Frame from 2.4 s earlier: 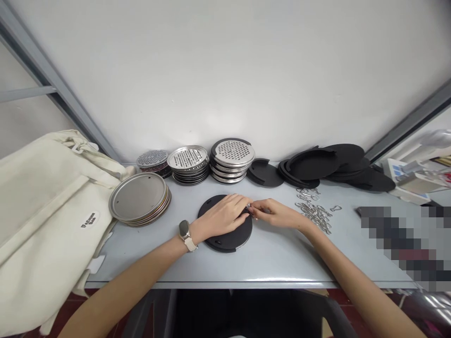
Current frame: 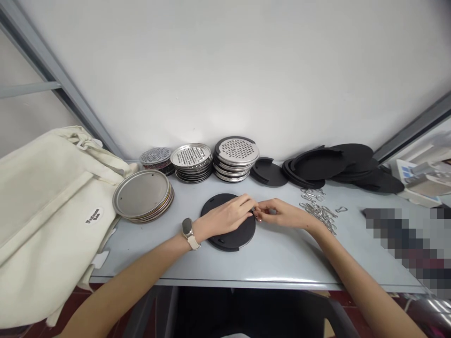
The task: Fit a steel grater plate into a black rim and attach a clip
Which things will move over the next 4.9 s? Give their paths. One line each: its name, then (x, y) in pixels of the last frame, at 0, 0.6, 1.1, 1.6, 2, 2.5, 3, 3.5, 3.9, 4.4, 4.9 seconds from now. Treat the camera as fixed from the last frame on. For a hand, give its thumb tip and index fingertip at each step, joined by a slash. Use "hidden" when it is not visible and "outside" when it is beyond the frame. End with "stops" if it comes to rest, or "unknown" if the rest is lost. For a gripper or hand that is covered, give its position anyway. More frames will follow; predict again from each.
left hand: (251, 214)/(259, 212) (252, 214)/(256, 212) (252, 214)/(256, 211) (253, 213)/(255, 210) (252, 214)/(255, 210) (252, 214)/(255, 210) (252, 215)/(257, 208) (250, 213)/(255, 205) stops

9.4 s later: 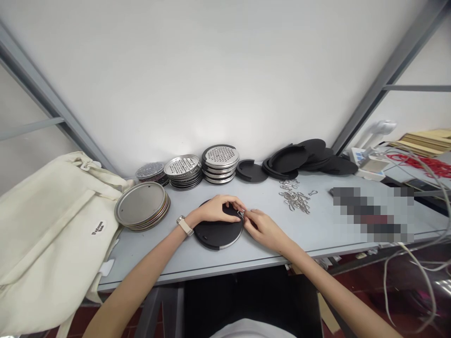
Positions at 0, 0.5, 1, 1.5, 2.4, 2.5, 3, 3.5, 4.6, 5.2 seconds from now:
left hand: (239, 220)/(246, 211) (239, 220)/(246, 212) (239, 221)/(247, 212) (239, 220)/(245, 213) (238, 219)/(241, 213) (238, 220)/(241, 214) (239, 221)/(245, 213) (239, 220)/(245, 213) (237, 220)/(242, 212) (237, 220)/(238, 214)

